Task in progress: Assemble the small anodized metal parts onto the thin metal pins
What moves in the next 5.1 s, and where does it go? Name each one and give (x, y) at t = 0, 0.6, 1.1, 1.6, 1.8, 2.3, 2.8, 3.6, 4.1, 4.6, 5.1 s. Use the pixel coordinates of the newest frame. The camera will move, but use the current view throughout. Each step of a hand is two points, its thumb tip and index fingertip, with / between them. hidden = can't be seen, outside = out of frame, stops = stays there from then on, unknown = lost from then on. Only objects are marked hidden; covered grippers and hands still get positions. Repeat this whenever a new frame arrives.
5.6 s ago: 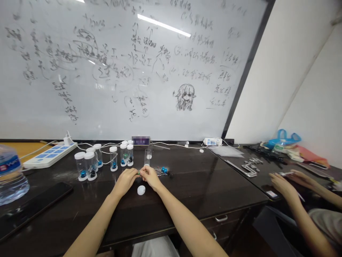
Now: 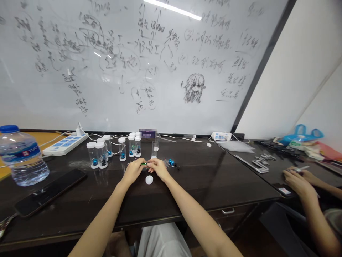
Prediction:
right hand: (148, 164)/(147, 163) (148, 162)/(148, 164) (151, 158)/(149, 164) (153, 157)/(148, 162) (154, 157)/(149, 159) (154, 156)/(150, 158) (156, 155)/(150, 157) (156, 155)/(150, 158) (155, 155)/(150, 158) (155, 156)/(150, 158) (150, 160)/(148, 162)

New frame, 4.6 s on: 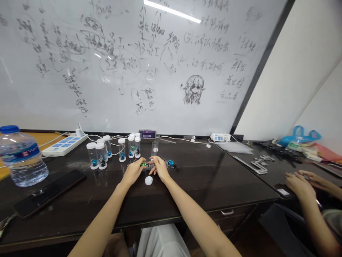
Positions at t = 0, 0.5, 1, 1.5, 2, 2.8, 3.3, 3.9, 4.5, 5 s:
right hand: (154, 157)/(150, 159) (149, 161)/(148, 163) (149, 162)/(149, 168) (150, 160)/(150, 169) (151, 159)/(150, 167) (152, 158)/(149, 165) stops

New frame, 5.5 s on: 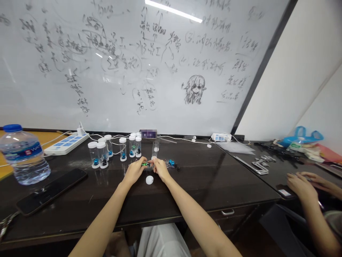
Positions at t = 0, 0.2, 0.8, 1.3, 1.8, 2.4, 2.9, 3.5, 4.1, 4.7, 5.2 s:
right hand: (153, 157)/(148, 164) (154, 156)/(148, 163) (151, 159)/(151, 168) (148, 165)/(149, 162) (149, 166)/(148, 163) (151, 159)/(150, 167) (155, 157)/(150, 165) (155, 156)/(149, 163) (155, 156)/(150, 165) (155, 156)/(150, 163) (149, 163)/(148, 163)

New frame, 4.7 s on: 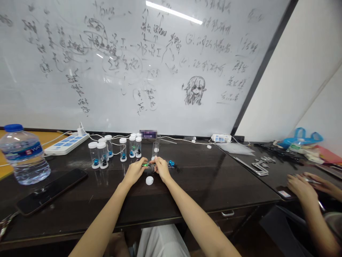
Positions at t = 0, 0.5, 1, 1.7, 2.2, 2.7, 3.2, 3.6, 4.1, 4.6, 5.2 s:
left hand: (146, 167)/(149, 163) (147, 166)/(149, 163) (147, 167)/(149, 163) (145, 165)/(148, 165) (148, 165)/(149, 161) (148, 160)/(147, 158) (150, 163)/(148, 160) stops
right hand: (156, 157)/(150, 164) (150, 164)/(149, 164) (149, 164)/(148, 164) (148, 166)/(148, 164) (150, 163)/(149, 163) (151, 162)/(151, 162) (151, 162)/(151, 161) (150, 163)/(150, 162) (153, 158)/(151, 164) (151, 162)/(150, 161) (151, 161)/(151, 164)

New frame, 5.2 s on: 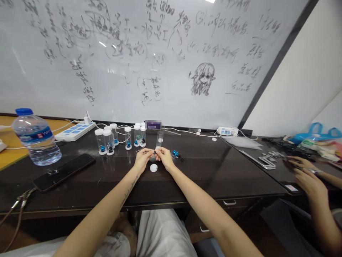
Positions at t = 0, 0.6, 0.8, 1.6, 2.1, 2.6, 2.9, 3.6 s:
right hand: (155, 150)/(156, 153) (155, 150)/(154, 151) (155, 150)/(154, 152) (156, 150)/(156, 158) (154, 154)/(154, 155) (154, 154)/(155, 157) (154, 155)/(155, 155) (154, 157)/(156, 156)

